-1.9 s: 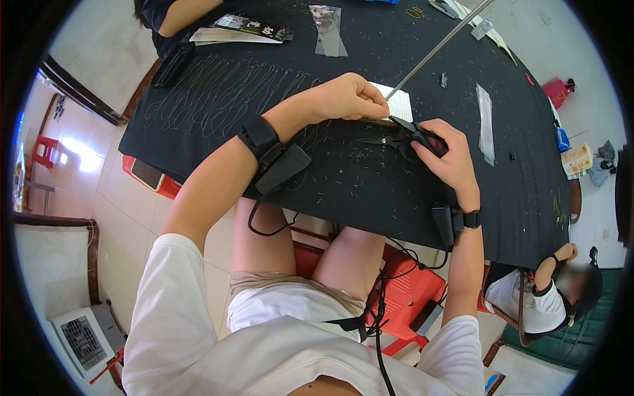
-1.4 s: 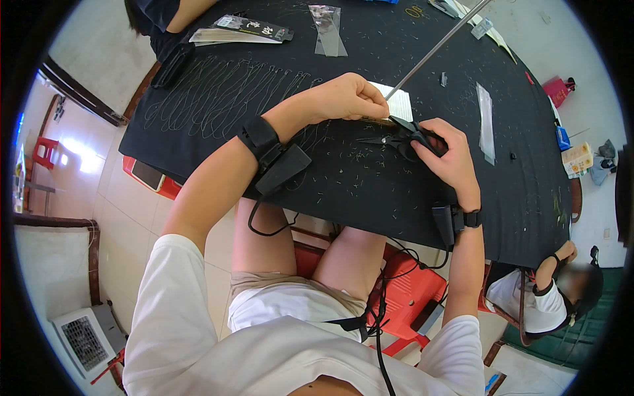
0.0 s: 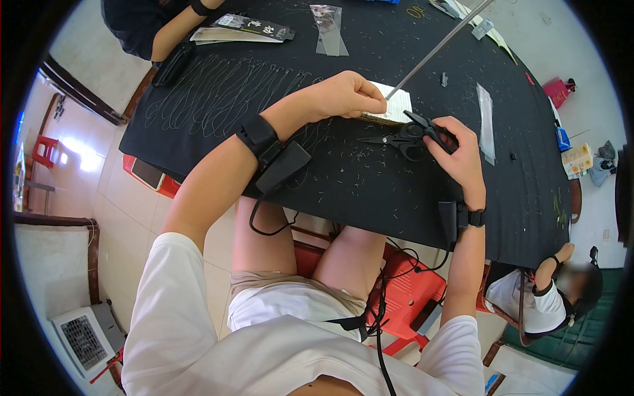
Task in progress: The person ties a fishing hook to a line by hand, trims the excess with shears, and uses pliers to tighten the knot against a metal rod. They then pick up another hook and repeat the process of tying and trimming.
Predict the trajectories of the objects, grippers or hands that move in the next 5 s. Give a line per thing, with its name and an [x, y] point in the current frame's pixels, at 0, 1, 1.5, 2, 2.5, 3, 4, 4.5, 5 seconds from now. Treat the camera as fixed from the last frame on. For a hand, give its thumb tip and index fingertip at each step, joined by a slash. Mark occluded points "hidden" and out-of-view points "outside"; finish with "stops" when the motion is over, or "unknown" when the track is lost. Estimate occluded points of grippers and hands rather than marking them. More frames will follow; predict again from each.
black pliers with blue-tipped handles: [429, 129] [443, 123] [435, 114] stops
fishing hook with thin line: [387, 111] [397, 114] [414, 142] [406, 134] [411, 125] stops
left hand: [383, 111]/[384, 115] [391, 113]/[392, 117] [410, 139]/[410, 144] [412, 128]/[414, 132] [408, 121]/[408, 122] [408, 121]/[408, 120] [407, 122]/[406, 120] [407, 122]/[407, 119] [410, 123]/[407, 125]
right hand: [429, 138]/[434, 127] [444, 130]/[451, 123] [411, 148]/[411, 137] [406, 151]/[407, 144] [413, 139]/[414, 134] [418, 132]/[413, 127] [417, 131]/[412, 129] [416, 131]/[411, 128] [416, 137]/[418, 131]

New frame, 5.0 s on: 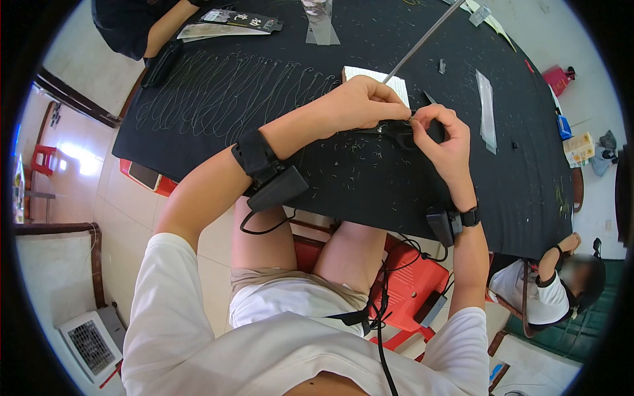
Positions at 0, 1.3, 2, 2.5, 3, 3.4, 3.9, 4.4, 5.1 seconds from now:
black pliers with blue-tipped handles: [433, 102] [433, 102] [441, 111] [454, 94] [420, 112] [415, 117] stops
fishing hook with thin line: [411, 118] [405, 117] [395, 100] [386, 92] stops
left hand: [406, 112]/[404, 114] [401, 113]/[400, 116] [390, 97]/[387, 98] [380, 91]/[376, 92] [380, 93]/[376, 94] stops
right hand: [413, 127]/[415, 120] [460, 109]/[462, 103] [443, 121]/[449, 123] [467, 104]/[455, 105] [431, 131]/[440, 124] [425, 135]/[436, 128] stops

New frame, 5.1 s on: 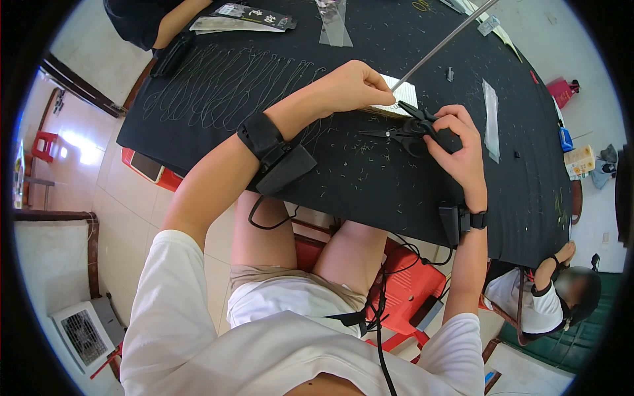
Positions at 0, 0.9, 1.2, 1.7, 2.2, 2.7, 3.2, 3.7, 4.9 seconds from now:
black pliers with blue-tipped handles: [424, 119] [425, 120] [424, 118] [426, 113] [428, 112] [429, 112] [440, 108] [443, 116] [432, 106]
fishing hook with thin line: [397, 101] [396, 99] [399, 97] [406, 92] [408, 92] [408, 92] [405, 96] [412, 113] [419, 126]
left hand: [391, 101]/[386, 101] [394, 100]/[389, 100] [396, 97]/[392, 98] [401, 91]/[403, 95] [405, 93]/[407, 98] [401, 93]/[401, 95] [399, 90]/[399, 90] [407, 108]/[408, 109] [412, 123]/[414, 125]
right hand: [432, 139]/[441, 133] [431, 135]/[438, 125] [430, 135]/[431, 117] [433, 133]/[431, 118] [434, 132]/[431, 118] [432, 129]/[432, 114] [439, 124]/[443, 107] [440, 125]/[448, 110] [421, 137]/[425, 131]

